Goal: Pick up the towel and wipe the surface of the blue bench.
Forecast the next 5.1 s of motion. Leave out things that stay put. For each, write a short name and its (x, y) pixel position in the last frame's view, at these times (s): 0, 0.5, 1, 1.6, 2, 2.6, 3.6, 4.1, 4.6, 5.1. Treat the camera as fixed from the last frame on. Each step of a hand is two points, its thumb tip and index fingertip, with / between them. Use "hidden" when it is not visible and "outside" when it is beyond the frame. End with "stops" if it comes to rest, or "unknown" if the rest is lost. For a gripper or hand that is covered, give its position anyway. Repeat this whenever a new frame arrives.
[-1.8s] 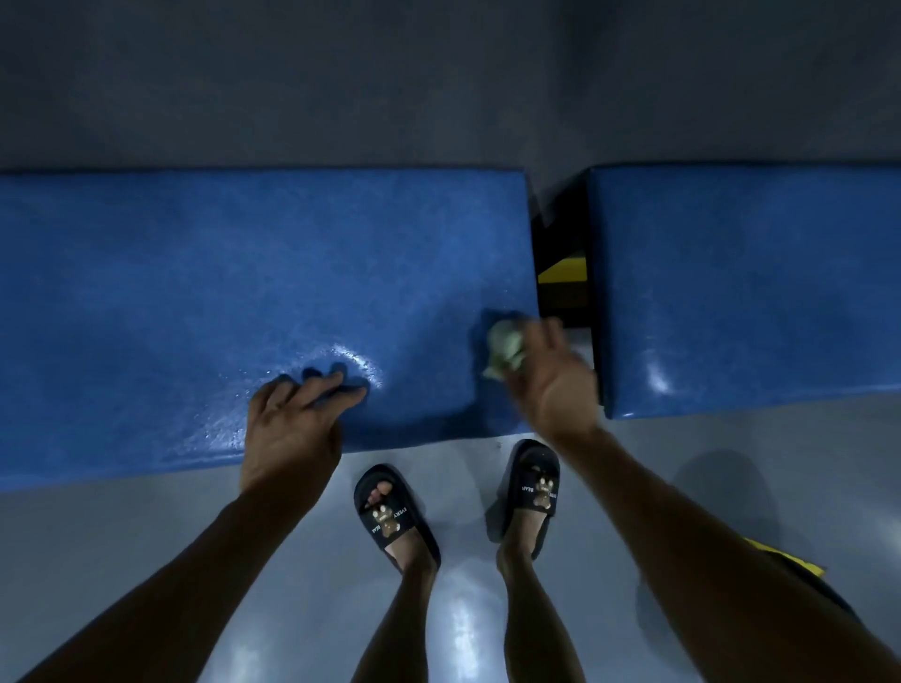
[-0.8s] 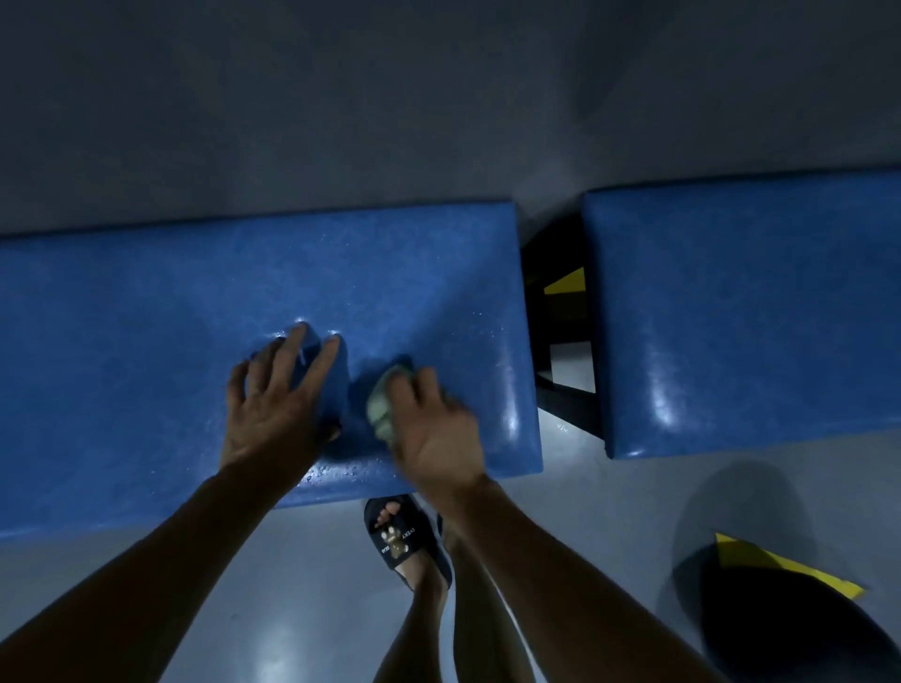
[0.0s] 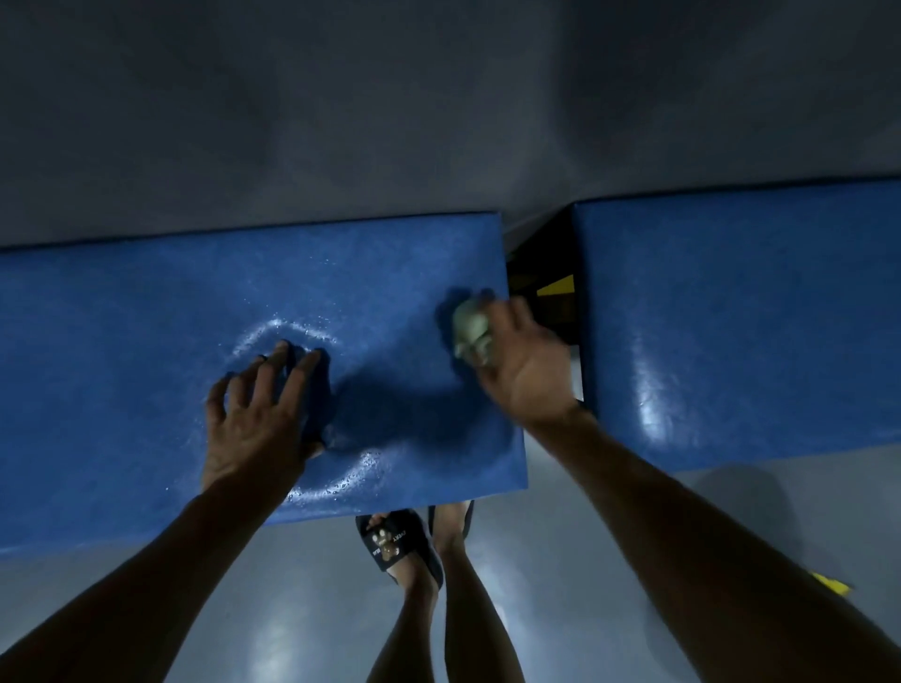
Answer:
pale green towel: (472, 331) (436, 328) (422, 294) (443, 240) (402, 229) (506, 225) (364, 235) (404, 232) (286, 250) (207, 305)
left hand: (318, 464)/(305, 357) (319, 464)/(307, 359) (320, 462)/(307, 356) (318, 464)/(307, 356) (317, 464)/(307, 356) (315, 467)/(307, 360) (258, 450)/(246, 355) (179, 437)/(162, 352) stops
right hand: (471, 356)/(486, 309) (430, 344)/(447, 304) (421, 308)/(429, 269) (430, 253)/(456, 224) (399, 235)/(419, 212) (498, 234)/(521, 218) (359, 248)/(382, 233) (380, 239)/(413, 235) (271, 261)/(302, 234) (212, 321)/(225, 282)

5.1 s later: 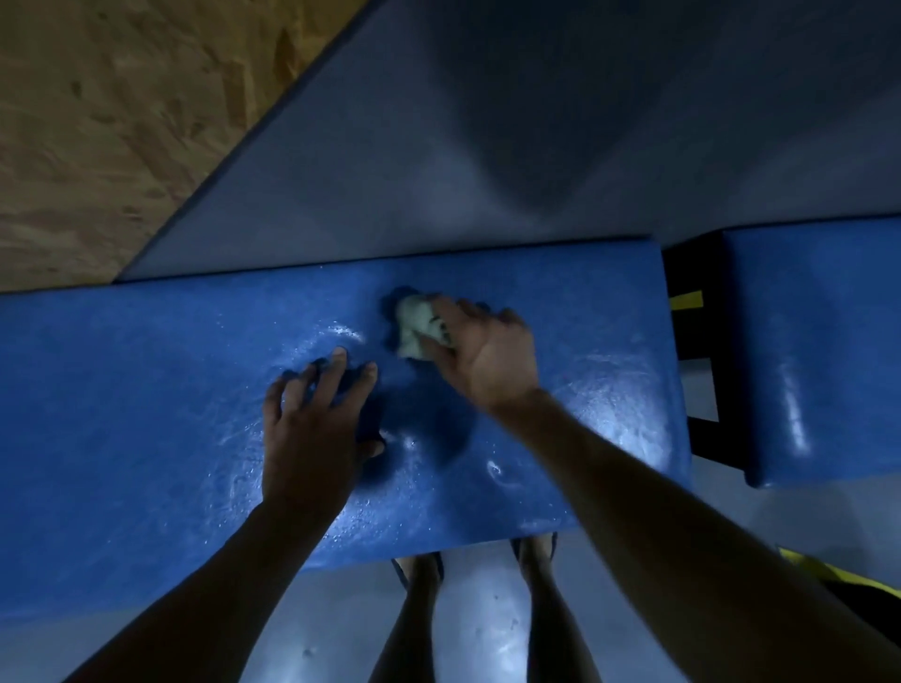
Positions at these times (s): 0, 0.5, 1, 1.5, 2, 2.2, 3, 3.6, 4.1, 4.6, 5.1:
pale green towel: (418, 327) (406, 375) (461, 369) (546, 389) (627, 387) (446, 458) (586, 460) (628, 517) (531, 524) (437, 529) (456, 508)
left hand: (375, 454)/(364, 375) (376, 450)/(361, 373) (375, 449)/(362, 373) (376, 451)/(365, 374) (378, 450)/(364, 374) (378, 451)/(366, 373) (379, 515)/(376, 441) (379, 514)/(377, 441) (376, 522)/(376, 446) (252, 553)/(253, 478) (256, 550)/(250, 478)
right hand: (426, 342)/(433, 304) (403, 396)/(422, 353) (453, 379)/(479, 351) (532, 396)/(569, 377) (622, 390)/(650, 385) (460, 484)/(462, 438) (593, 470)/(608, 439) (635, 531)/(647, 502) (531, 537)/(544, 498) (431, 550)/(453, 508) (450, 519)/(484, 492)

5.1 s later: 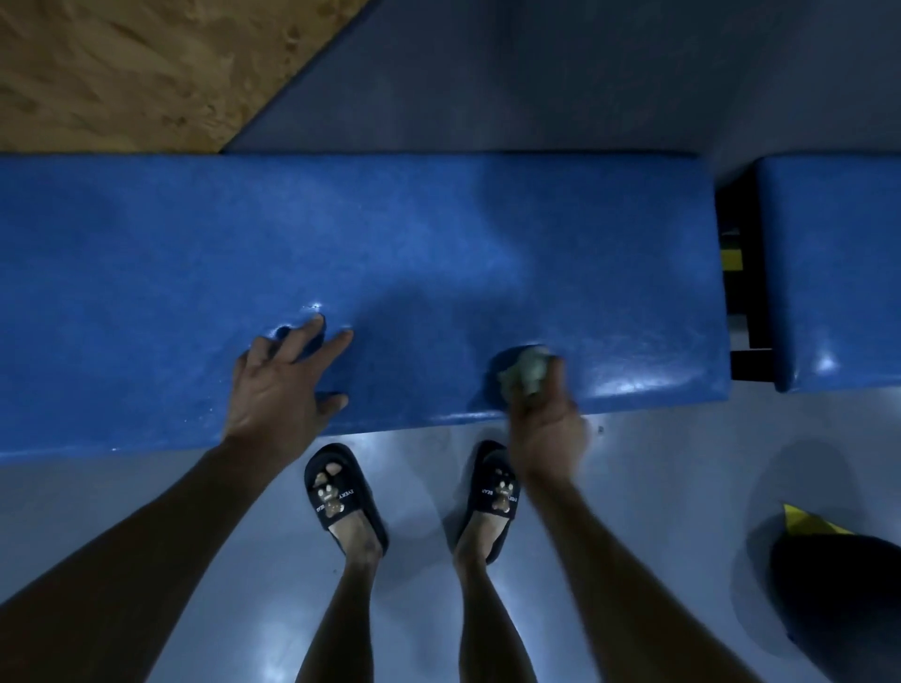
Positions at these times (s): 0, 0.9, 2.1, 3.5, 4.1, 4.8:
pale green towel: (525, 372) (444, 398) (406, 355) (547, 266) (521, 228) (377, 201)
left hand: (344, 397)/(343, 329) (324, 388)/(330, 323) (269, 375)/(276, 306) (268, 376)/(275, 311) stops
right hand: (521, 378)/(550, 360) (463, 412)/(461, 377) (418, 374)/(422, 331) (544, 264)/(583, 255) (521, 233)/(552, 212) (383, 216)/(403, 181)

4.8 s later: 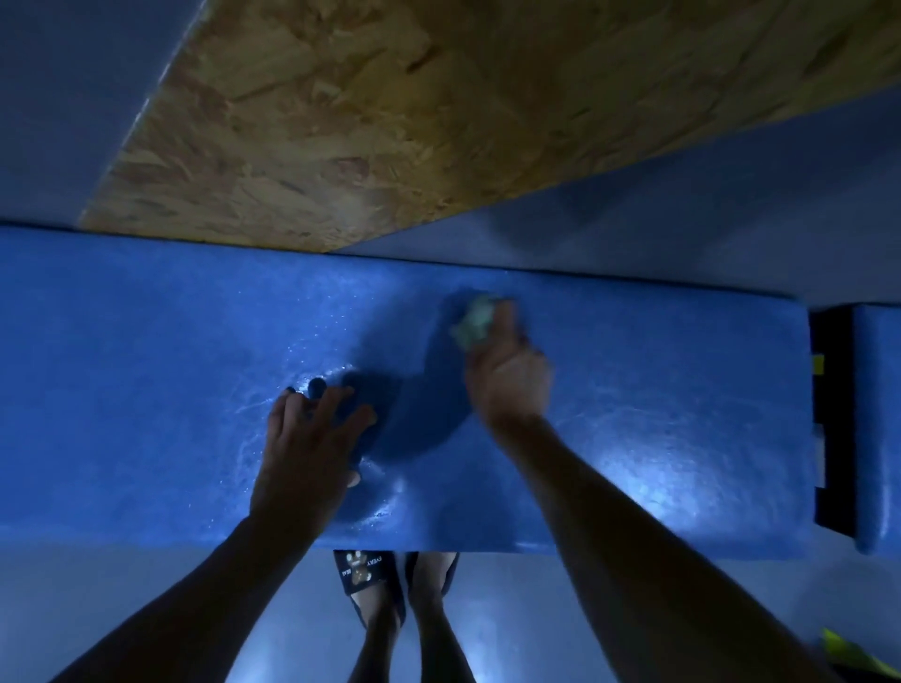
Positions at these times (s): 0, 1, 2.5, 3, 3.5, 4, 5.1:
pale green towel: (474, 323) (576, 291) (566, 291) (316, 284) (346, 266) (453, 309) (472, 378)
left hand: (343, 495)/(360, 423) (348, 500)/(361, 422) (224, 444)/(240, 350) (210, 453)/(226, 352) (216, 447)/(228, 349) (215, 439)/(226, 348) (219, 435)/(228, 345)
right hand: (480, 338)/(503, 306) (585, 304)/(599, 275) (547, 295)/(592, 300) (334, 299)/(349, 279) (328, 276)/(369, 272) (444, 329)/(481, 311) (471, 401)/(497, 387)

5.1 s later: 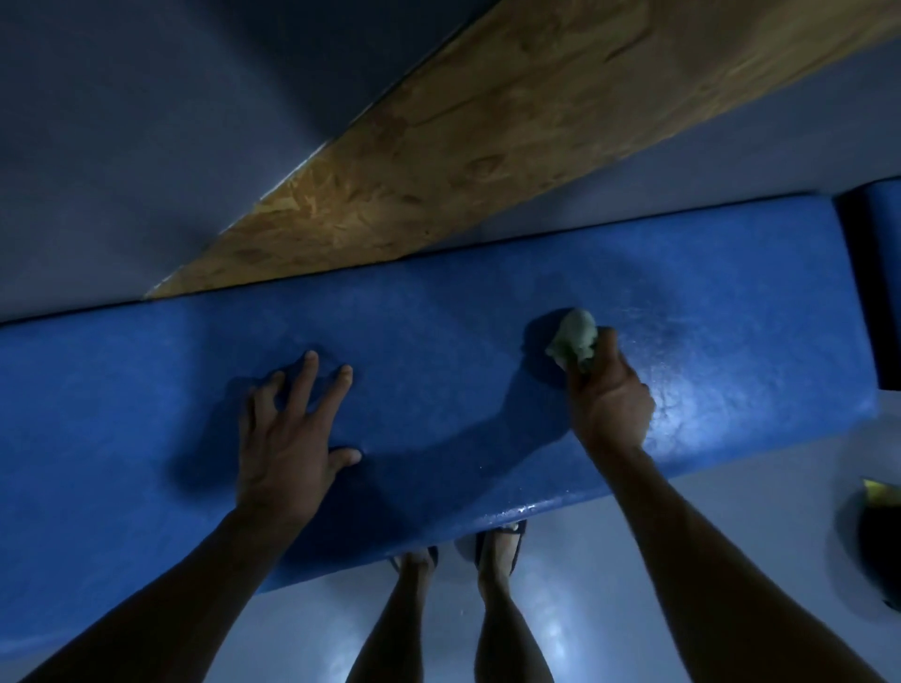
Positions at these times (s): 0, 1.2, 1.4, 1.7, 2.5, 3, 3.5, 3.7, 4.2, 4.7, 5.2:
pale green towel: (573, 339) (594, 438) (441, 521) (618, 494) (601, 503) (645, 474) (529, 512) (558, 510) (500, 510) (360, 549) (267, 549)
left hand: (357, 457)/(341, 371) (359, 495)/(351, 429) (378, 525)/(372, 458) (381, 536)/(375, 467) (380, 533)/(375, 468) (380, 531)/(374, 470) (351, 532)/(356, 468) (274, 532)/(289, 475) (218, 530)/(214, 467) stops
right hand: (579, 360)/(599, 342) (599, 464)/(617, 441) (453, 554)/(455, 508) (627, 519)/(639, 483) (590, 524)/(619, 488) (634, 489)/(670, 466) (539, 529)/(548, 491) (551, 524)/(580, 503) (503, 527)/(522, 494) (377, 563)/(375, 530) (275, 579)/(276, 535)

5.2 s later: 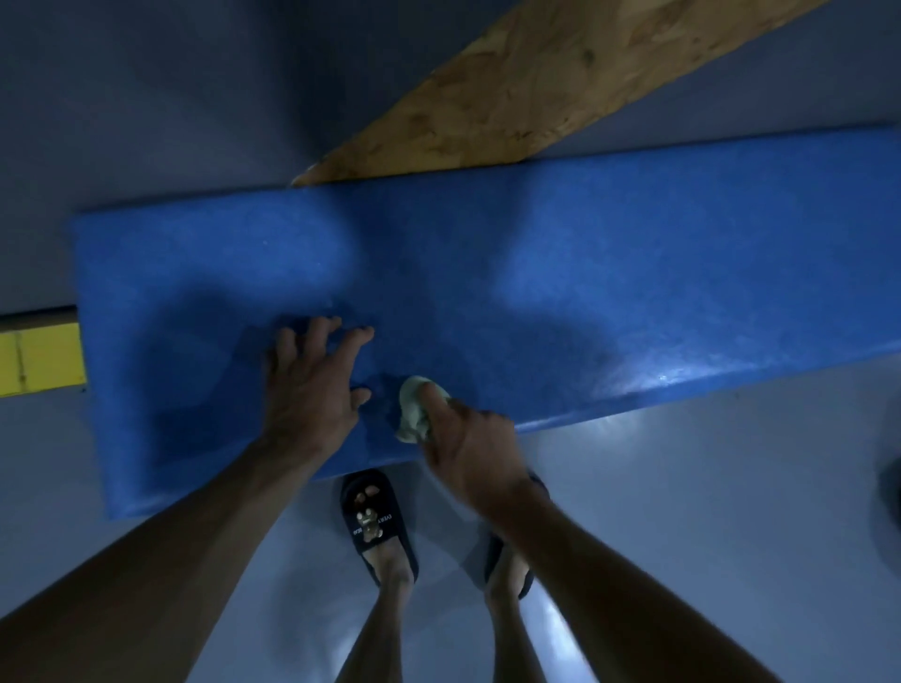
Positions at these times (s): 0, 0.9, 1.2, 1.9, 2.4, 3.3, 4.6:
pale green towel: (415, 408) (586, 319) (436, 350) (567, 232) (478, 213) (495, 182) (427, 176)
left hand: (364, 393)/(364, 331) (363, 396)/(364, 337) (363, 395)/(364, 334) (364, 400)/(360, 338) (362, 405)/(361, 335) (364, 404)/(359, 335) (215, 390)/(225, 306)
right hand: (422, 436)/(423, 395) (579, 325)/(614, 310) (453, 367)/(453, 329) (573, 247)/(592, 222) (490, 219)/(488, 185) (486, 188)/(520, 175) (411, 181)/(451, 171)

